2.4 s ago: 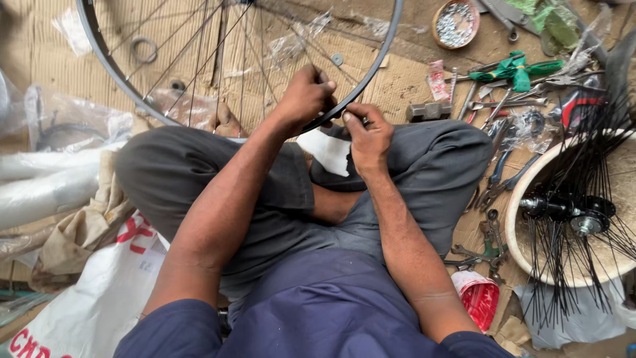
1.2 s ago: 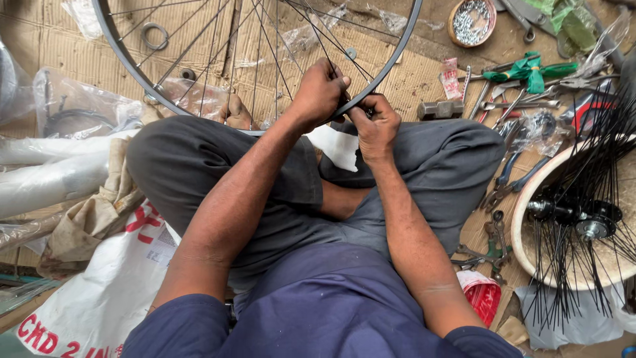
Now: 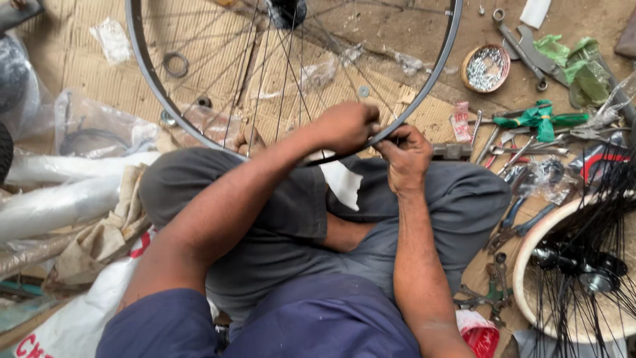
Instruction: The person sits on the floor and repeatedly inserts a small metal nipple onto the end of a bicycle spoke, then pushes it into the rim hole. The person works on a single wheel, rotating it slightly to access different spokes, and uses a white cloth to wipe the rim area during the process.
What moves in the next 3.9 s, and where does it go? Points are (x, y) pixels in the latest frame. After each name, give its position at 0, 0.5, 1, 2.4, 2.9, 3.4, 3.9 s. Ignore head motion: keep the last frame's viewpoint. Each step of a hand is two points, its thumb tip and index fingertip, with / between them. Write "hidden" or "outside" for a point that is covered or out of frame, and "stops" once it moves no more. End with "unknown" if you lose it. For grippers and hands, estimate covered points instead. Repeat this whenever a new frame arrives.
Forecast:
spoked bicycle wheel with grey rim: (292, 35) (293, 44) (285, 40) (292, 41) (290, 43) (283, 42) (277, 51)
left hand: (380, 128)/(369, 127) (382, 125)/(374, 125) (379, 121)/(362, 126) (378, 121)/(358, 131) (327, 140)/(324, 136) (357, 119)/(356, 117) (364, 121)/(356, 118)
right hand: (379, 139)/(388, 135) (380, 140)/(387, 134) (378, 137)/(384, 134) (372, 141)/(377, 137) (413, 129)/(410, 122) (375, 140)/(375, 134) (371, 131)/(375, 129)

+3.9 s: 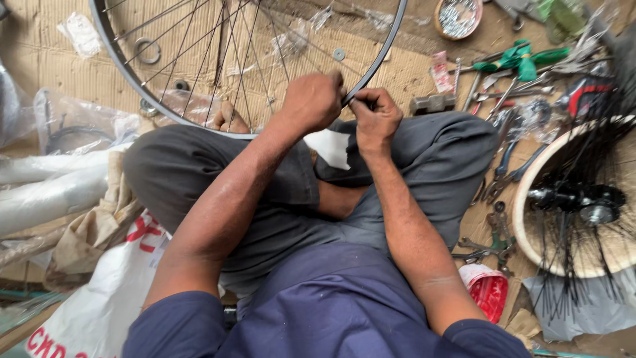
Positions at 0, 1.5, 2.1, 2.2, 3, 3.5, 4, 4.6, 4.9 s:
spoked bicycle wheel with grey rim: (248, 25) (252, 22) (255, 19) (255, 22) (251, 19) (252, 19) (257, 22) (257, 17) (258, 15)
left hand: (344, 88)/(336, 86) (341, 89)/(331, 96) (344, 89)/(331, 98) (344, 92)/(337, 98) (339, 91)/(335, 95) (340, 89)/(328, 98) (342, 95)/(334, 102) (316, 121)/(300, 125) (248, 40)/(240, 27)
right hand: (353, 99)/(358, 96) (342, 108)/(345, 104) (347, 104)/(349, 103) (348, 106)/(350, 104) (344, 106)/(346, 105) (348, 105)/(349, 103) (394, 95)/(397, 86) (391, 86)/(392, 82) (376, 89)/(374, 87)

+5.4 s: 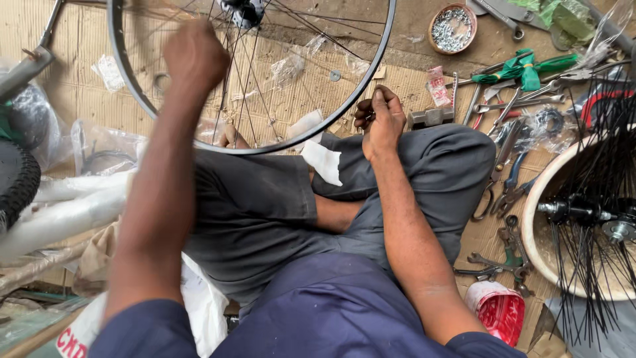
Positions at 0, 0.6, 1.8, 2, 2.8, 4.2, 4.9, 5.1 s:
spoked bicycle wheel with grey rim: (249, 33) (249, 32) (241, 35) (250, 34) (254, 42) (244, 52) (247, 46) (242, 29)
left hand: (205, 46)/(208, 46) (272, 6)/(268, 3) (268, 46)/(274, 56) (264, 60)/(278, 61) (321, 103)/(315, 104) (329, 108)/(328, 106) (342, 98)/(334, 104) (342, 97)/(332, 103)
right hand: (378, 93)/(374, 89) (365, 87)/(363, 87) (349, 100)/(351, 97) (354, 96)/(354, 92) (361, 105)/(362, 98) (338, 115)/(344, 112) (346, 113)/(350, 110) (345, 110)/(348, 108)

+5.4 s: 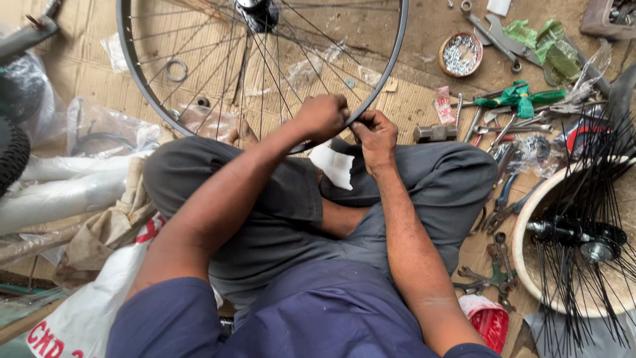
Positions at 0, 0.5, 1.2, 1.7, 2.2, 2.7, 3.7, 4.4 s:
left hand: (352, 110)/(344, 112) (351, 108)/(340, 115) (345, 111)/(335, 117) (340, 117)/(332, 121) (349, 112)/(344, 94) (340, 116)/(331, 114) (355, 104)/(351, 114) (354, 102)/(349, 113)
right hand: (354, 123)/(356, 121) (356, 123)/(358, 120) (393, 109)/(392, 106) (380, 115)/(380, 111) (366, 114)/(371, 110) (354, 121)/(356, 121) stops

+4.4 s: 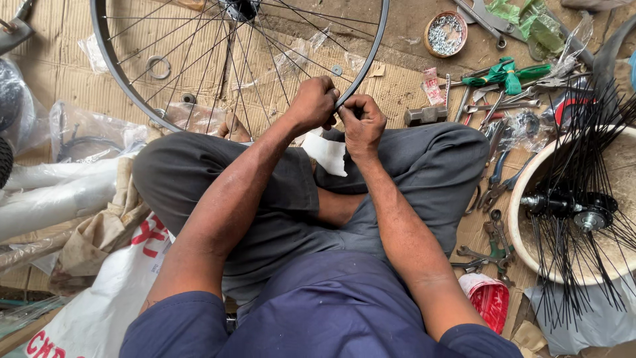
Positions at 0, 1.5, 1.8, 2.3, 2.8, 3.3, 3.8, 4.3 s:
spoked bicycle wheel with grey rim: (240, 30) (252, 22) (248, 11) (245, 3) (243, 7) (240, 6) (247, 16) (259, 12)
left hand: (338, 90)/(334, 102) (342, 93)/(335, 99) (343, 98)/(334, 105) (343, 97)/(334, 104) (344, 99)/(337, 105) (342, 101)/(338, 104) (342, 109)/(337, 113) (325, 125)/(319, 132)
right hand: (341, 107)/(344, 108) (341, 113)/(346, 110) (340, 114)/(347, 112) (341, 117)/(348, 113) (341, 117)/(347, 115) (343, 118)/(347, 115) (393, 108)/(392, 95) (394, 103)/(394, 97)

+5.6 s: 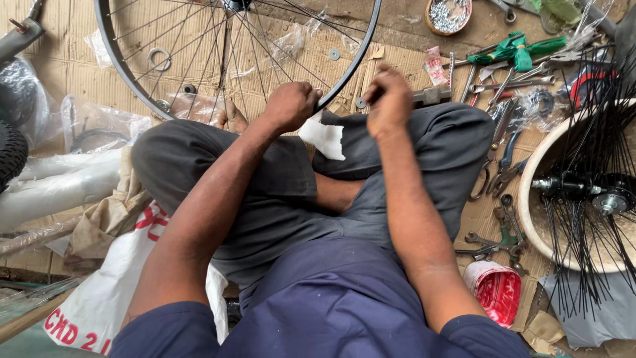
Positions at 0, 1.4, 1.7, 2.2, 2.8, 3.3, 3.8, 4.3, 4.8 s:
spoked bicycle wheel with grey rim: (237, 24) outside outside (212, 6) (228, 13) (221, 28) (223, 22) (223, 23) (219, 17)
left hand: (318, 96)/(307, 103) outside outside (319, 70)/(305, 74) (321, 64)/(310, 60) (322, 62)/(314, 63) (318, 63)/(310, 63) (321, 63)/(312, 63) (324, 70)/(318, 72)
right hand: (388, 73)/(385, 65) (460, 6)/(463, 5) outside (422, 41)/(429, 37) (337, 98)/(338, 92) (326, 85)/(329, 84) stops

